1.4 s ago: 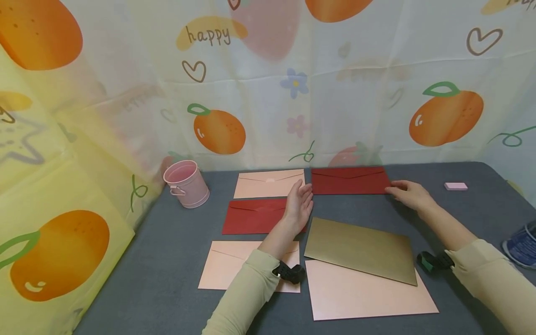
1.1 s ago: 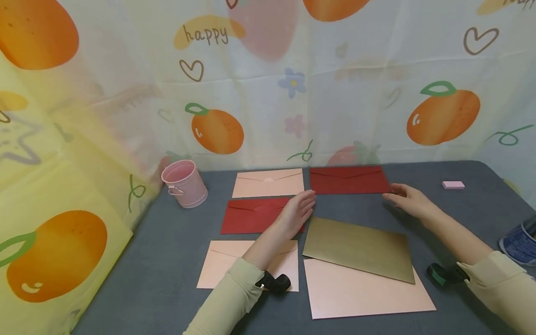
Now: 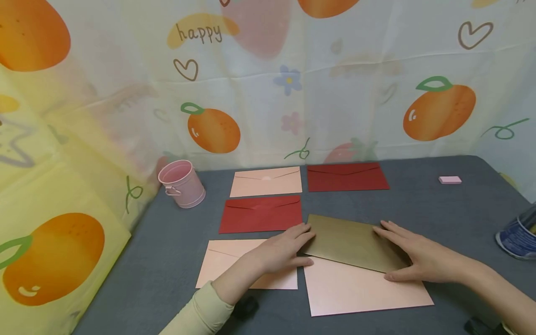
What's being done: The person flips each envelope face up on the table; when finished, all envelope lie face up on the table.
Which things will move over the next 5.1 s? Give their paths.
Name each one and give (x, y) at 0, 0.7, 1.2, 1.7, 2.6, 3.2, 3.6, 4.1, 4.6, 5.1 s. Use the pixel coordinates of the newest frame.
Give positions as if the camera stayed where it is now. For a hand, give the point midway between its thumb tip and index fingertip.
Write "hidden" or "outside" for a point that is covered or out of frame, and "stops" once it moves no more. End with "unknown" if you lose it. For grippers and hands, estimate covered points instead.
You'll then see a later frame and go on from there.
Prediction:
gold envelope: (356, 245) (356, 243) (354, 235) (353, 232) (353, 230) (352, 228) (351, 220) (352, 209) (356, 209) (356, 210)
left hand: (309, 246) (309, 247) (308, 237) (304, 229) (294, 235) (294, 236) (294, 228) (298, 215) (305, 215) (307, 218)
right hand: (371, 251) (374, 252) (383, 247) (385, 232) (390, 238) (389, 240) (390, 236) (394, 219) (398, 217) (398, 218)

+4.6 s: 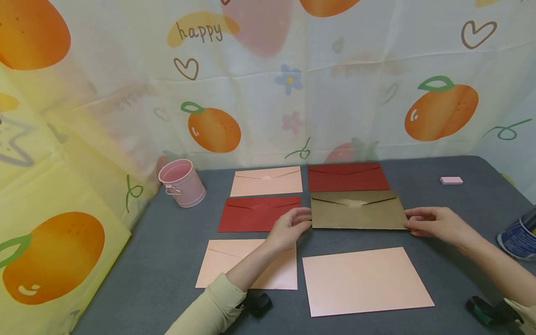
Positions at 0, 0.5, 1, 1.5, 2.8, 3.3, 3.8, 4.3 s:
large pale pink envelope: (365, 280) (365, 280) (365, 280) (365, 280) (363, 280) (365, 272) (367, 257) (361, 245)
left hand: (306, 215) (308, 218) (310, 219) (314, 230) (319, 291) (316, 287) (305, 263) (300, 240)
right hand: (399, 218) (398, 218) (398, 217) (392, 220) (378, 281) (380, 276) (393, 260) (398, 240)

